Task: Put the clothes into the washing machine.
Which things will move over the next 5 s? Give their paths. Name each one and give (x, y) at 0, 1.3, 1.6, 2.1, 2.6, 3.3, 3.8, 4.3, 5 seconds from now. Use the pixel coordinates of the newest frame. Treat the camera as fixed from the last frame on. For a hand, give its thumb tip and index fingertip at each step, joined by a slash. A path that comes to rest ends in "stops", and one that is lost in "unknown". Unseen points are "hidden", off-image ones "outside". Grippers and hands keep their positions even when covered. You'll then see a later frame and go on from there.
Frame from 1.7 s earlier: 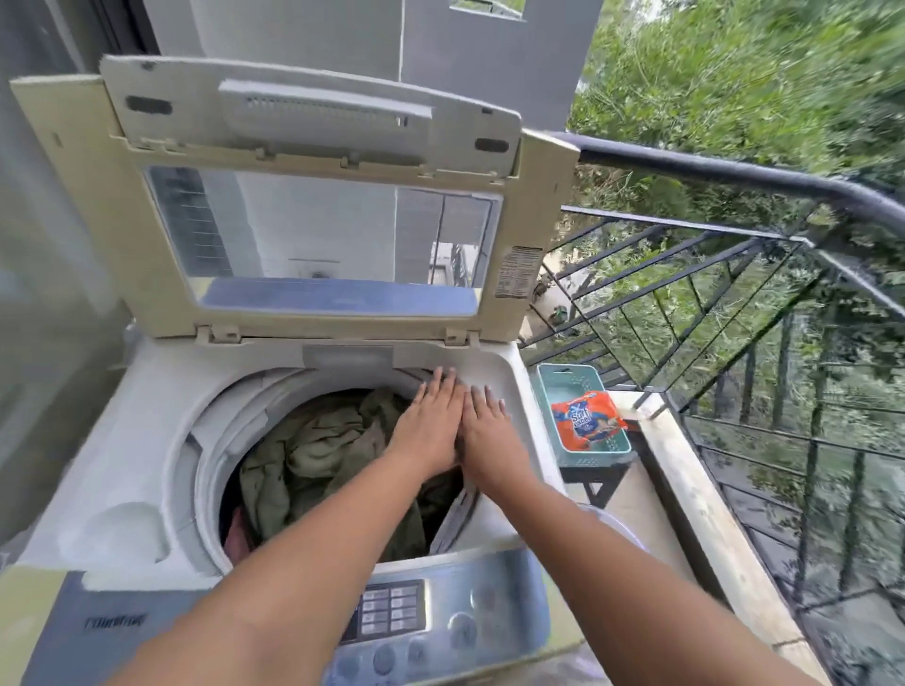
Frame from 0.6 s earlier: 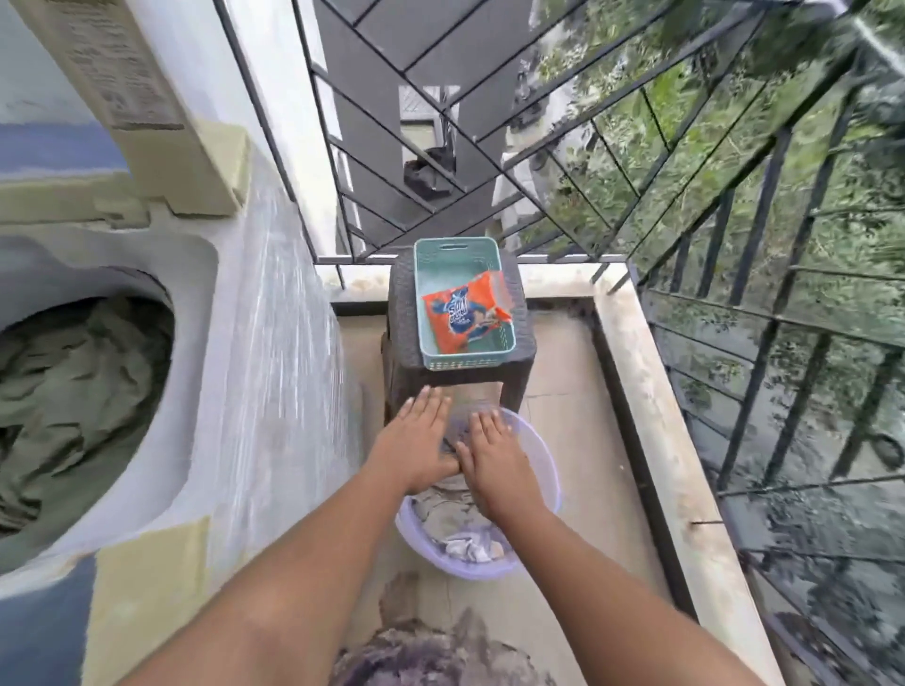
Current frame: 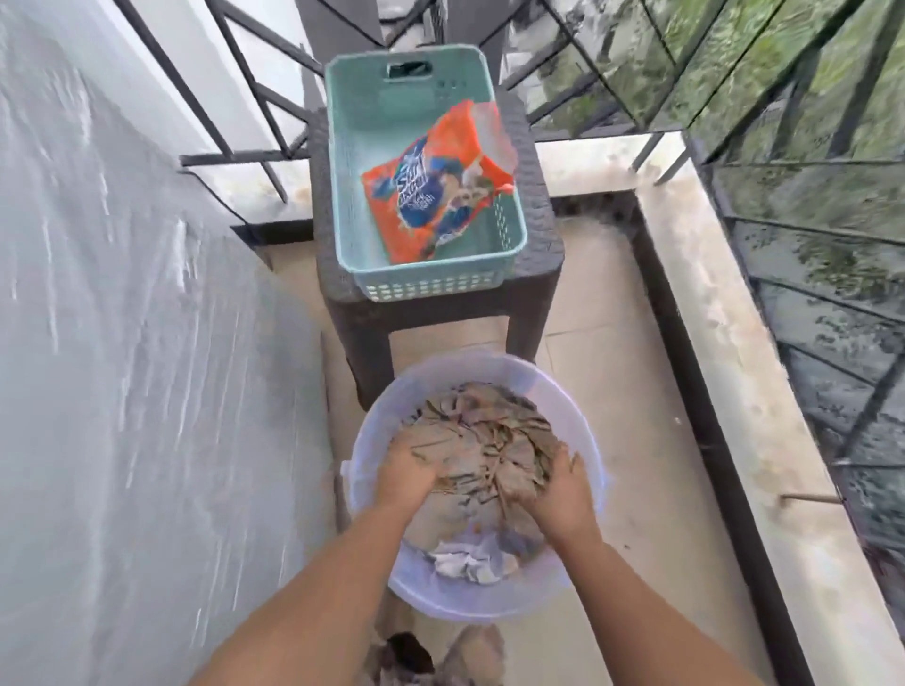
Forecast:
taupe brown cloth: (478, 460) (471, 460) (482, 453) outside hidden hidden hidden hidden hidden
purple and white patterned cloth: (478, 559) (478, 559) (477, 630) outside hidden hidden hidden hidden hidden
left hand: (445, 464)/(415, 438) (417, 451)/(409, 459) (411, 438)/(398, 444) (258, 464)/(236, 445) unknown
right hand: (508, 488)/(563, 444) (530, 467)/(533, 461) (558, 474)/(565, 459) (805, 651)/(882, 649) unknown

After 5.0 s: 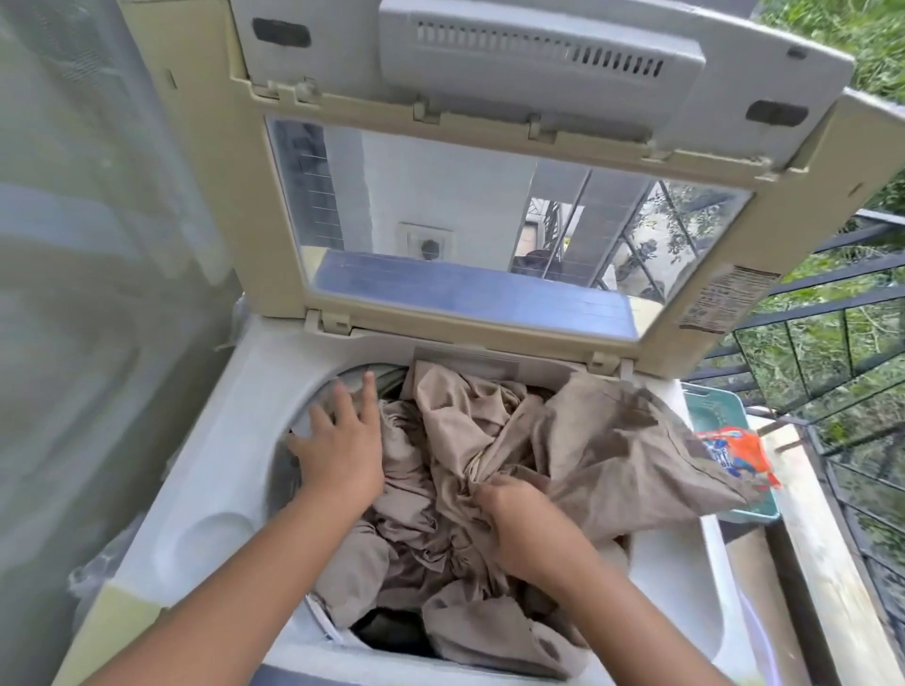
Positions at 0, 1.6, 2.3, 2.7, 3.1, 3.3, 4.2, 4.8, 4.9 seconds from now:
taupe brown cloth: (488, 502) hidden (417, 573) (413, 576) (425, 579) (432, 564) (380, 508) stops

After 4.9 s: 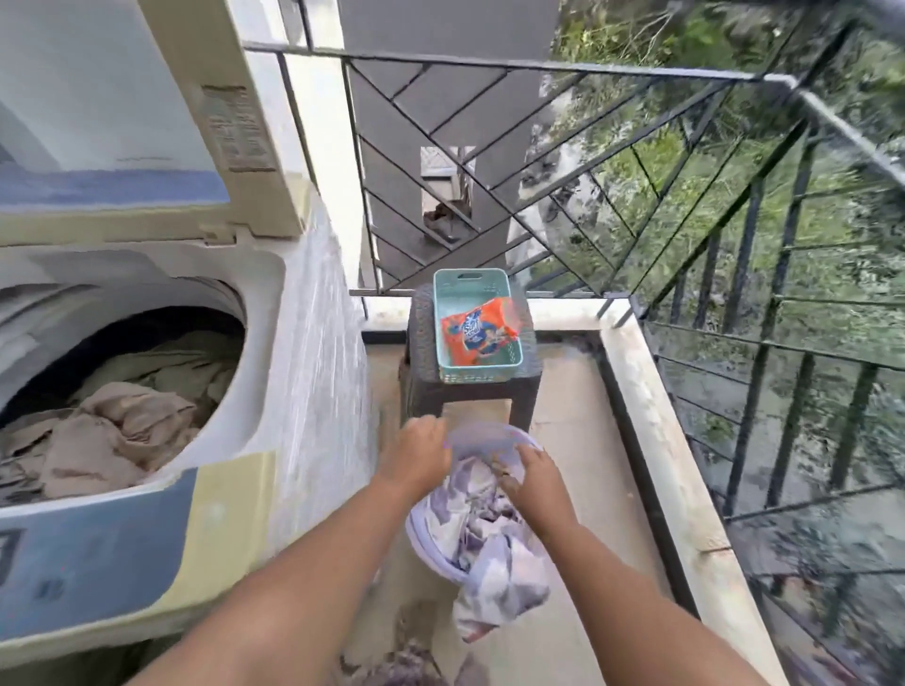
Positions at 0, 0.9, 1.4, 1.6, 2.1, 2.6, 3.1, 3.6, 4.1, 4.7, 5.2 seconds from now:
purple and white patterned cloth: (484, 537) (481, 535) (473, 531) (475, 534) (480, 537) (483, 533) (500, 520) (503, 456) (401, 368) outside (9, 405)
left hand: (452, 436)/(443, 427) (460, 489)/(452, 475) (475, 528)/(443, 477) (471, 523)/(438, 470) (462, 518)/(451, 490) (465, 510)/(448, 483) (470, 492)/(460, 462) (465, 450)/(464, 410) (297, 353)/(300, 268) outside outside
right hand: (498, 482)/(504, 457) (493, 516)/(491, 504) (478, 507)/(522, 495) (478, 507)/(518, 498) (485, 511)/(501, 502) (492, 511)/(493, 508) (508, 495)/(510, 491) (526, 458)/(534, 443) (434, 339)/(436, 300) outside (4, 378)/(24, 341)

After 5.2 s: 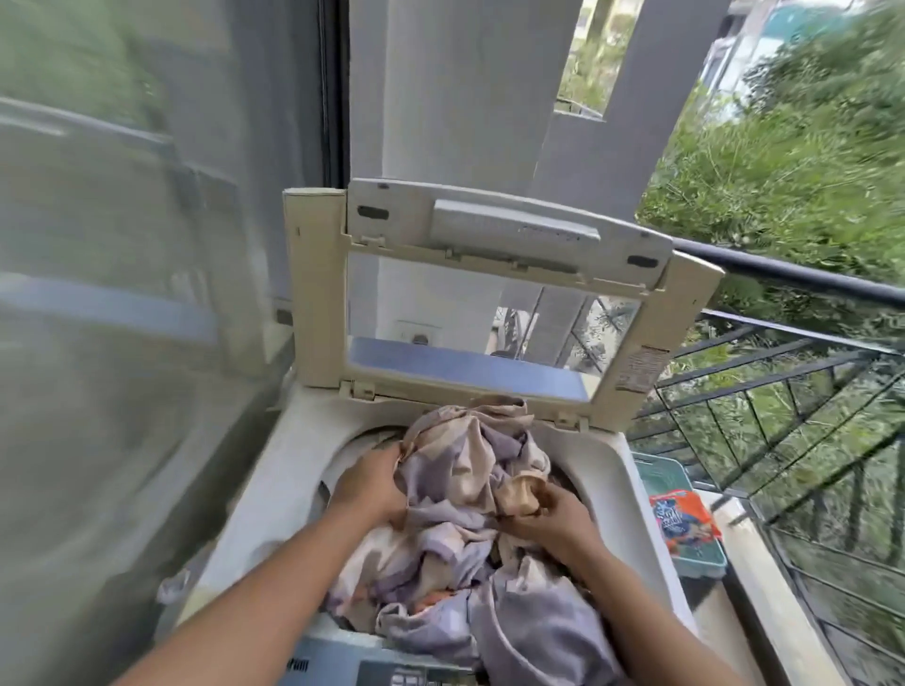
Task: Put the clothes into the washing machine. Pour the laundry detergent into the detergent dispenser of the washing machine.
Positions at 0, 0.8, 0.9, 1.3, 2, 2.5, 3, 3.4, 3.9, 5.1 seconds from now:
purple and white patterned cloth: (460, 545) (461, 514) (457, 507) (451, 509) (452, 523) (452, 541) (447, 548) (458, 524) stops
left hand: (410, 505)/(403, 461) (415, 578)/(433, 465) (414, 563)/(435, 473) (411, 547)/(427, 467) (410, 551)/(408, 479) (390, 578)/(418, 503) (378, 576)/(399, 526) (460, 419)/(456, 430) (458, 409)/(456, 416) (451, 446)/(437, 444)
right hand: (499, 528)/(510, 499) (539, 553)/(510, 491) (531, 524)/(520, 470) (485, 553)/(469, 472) (505, 558)/(493, 522) (494, 607)/(500, 554) (500, 598)/(490, 557) (471, 428)/(466, 434) (474, 411)/(466, 422) (472, 451)/(469, 457)

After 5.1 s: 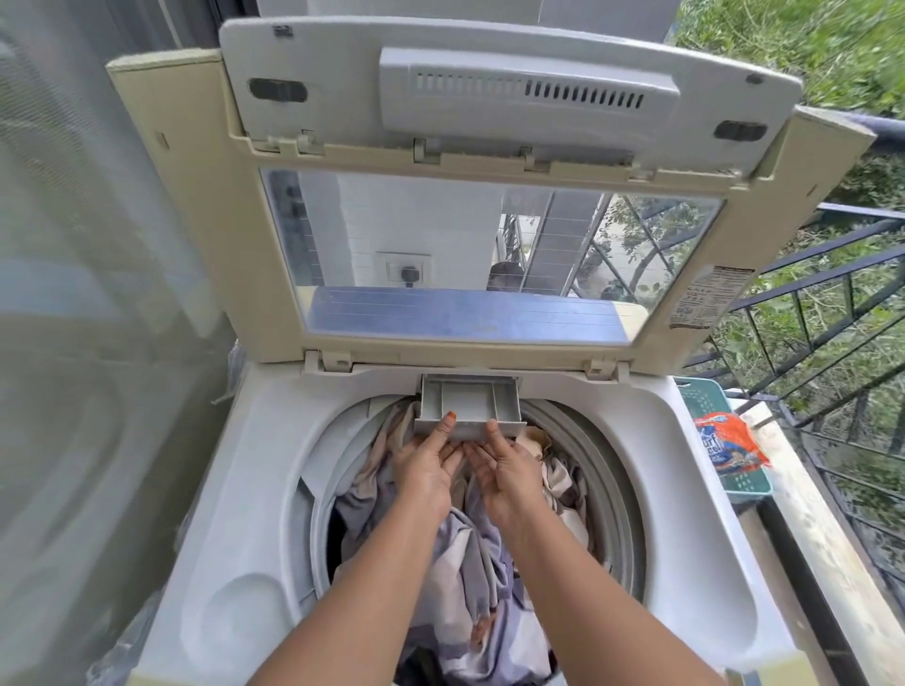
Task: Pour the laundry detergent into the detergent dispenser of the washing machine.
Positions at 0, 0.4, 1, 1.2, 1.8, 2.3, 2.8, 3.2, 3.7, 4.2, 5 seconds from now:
orange detergent packet: (730, 443) (730, 443) (730, 443) (730, 443) (730, 443) (730, 448) (760, 425) (851, 417) (656, 443) (428, 515) (452, 537)
left hand: (456, 419)/(439, 414) (460, 421)/(450, 422) (622, 426)/(626, 440) (719, 425)/(721, 435) (800, 418)/(805, 423) (729, 447)/(742, 427) (749, 420)/(746, 420) (847, 379)/(844, 367) (587, 414)/(627, 446) (395, 475)/(455, 449) (378, 456)/(432, 477)
right hand: (483, 422)/(480, 429) (484, 422)/(478, 425) (615, 424)/(610, 432) (693, 428)/(690, 425) (791, 433)/(799, 440) (733, 458)/(732, 456) (776, 442)/(768, 427) (889, 422)/(882, 396) (777, 455)/(755, 416) (454, 625)/(465, 617) (488, 548)/(485, 529)

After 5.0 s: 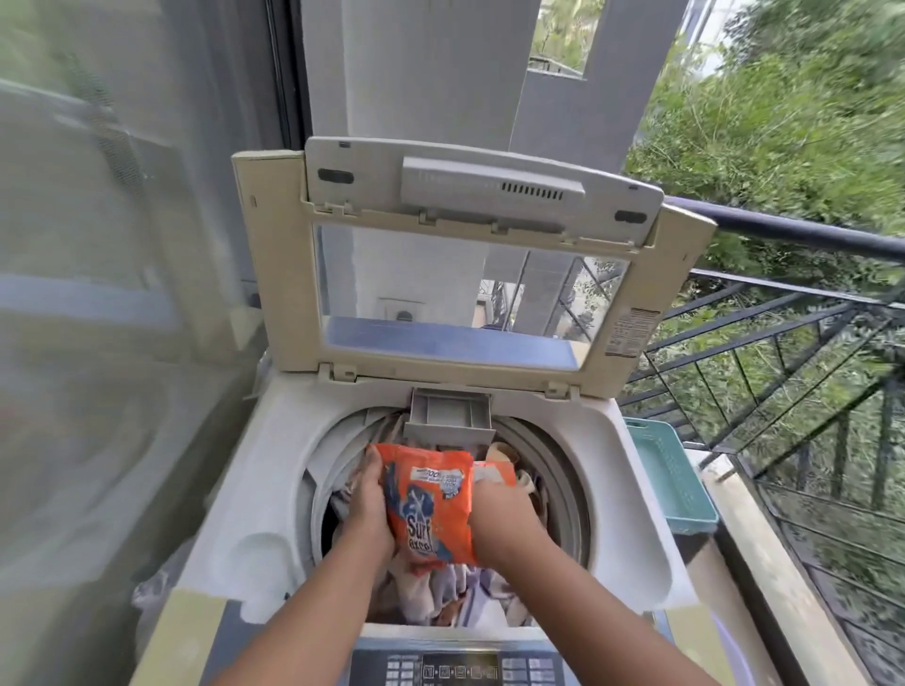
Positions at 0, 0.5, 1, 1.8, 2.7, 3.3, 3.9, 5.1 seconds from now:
orange detergent packet: (431, 505) (433, 507) (445, 477) (395, 498) (407, 484) (394, 461) (348, 438) (370, 438)
light green plastic scoop: hidden hidden hidden hidden (448, 453) (468, 398) (476, 388) (447, 352)
left hand: (377, 439)/(418, 466) (392, 452)/(432, 468) (414, 454)/(444, 468) (385, 470)/(408, 488) (381, 471)/(403, 482) (372, 468)/(397, 479) (352, 441)/(383, 437) (357, 445)/(366, 453)
right hand: (459, 506)/(458, 498) (459, 482)/(447, 475) (479, 448)/(478, 462) (435, 490)/(430, 500) (486, 471)/(490, 465) (505, 421)/(506, 418) (495, 407)/(497, 409) (476, 377)/(476, 379)

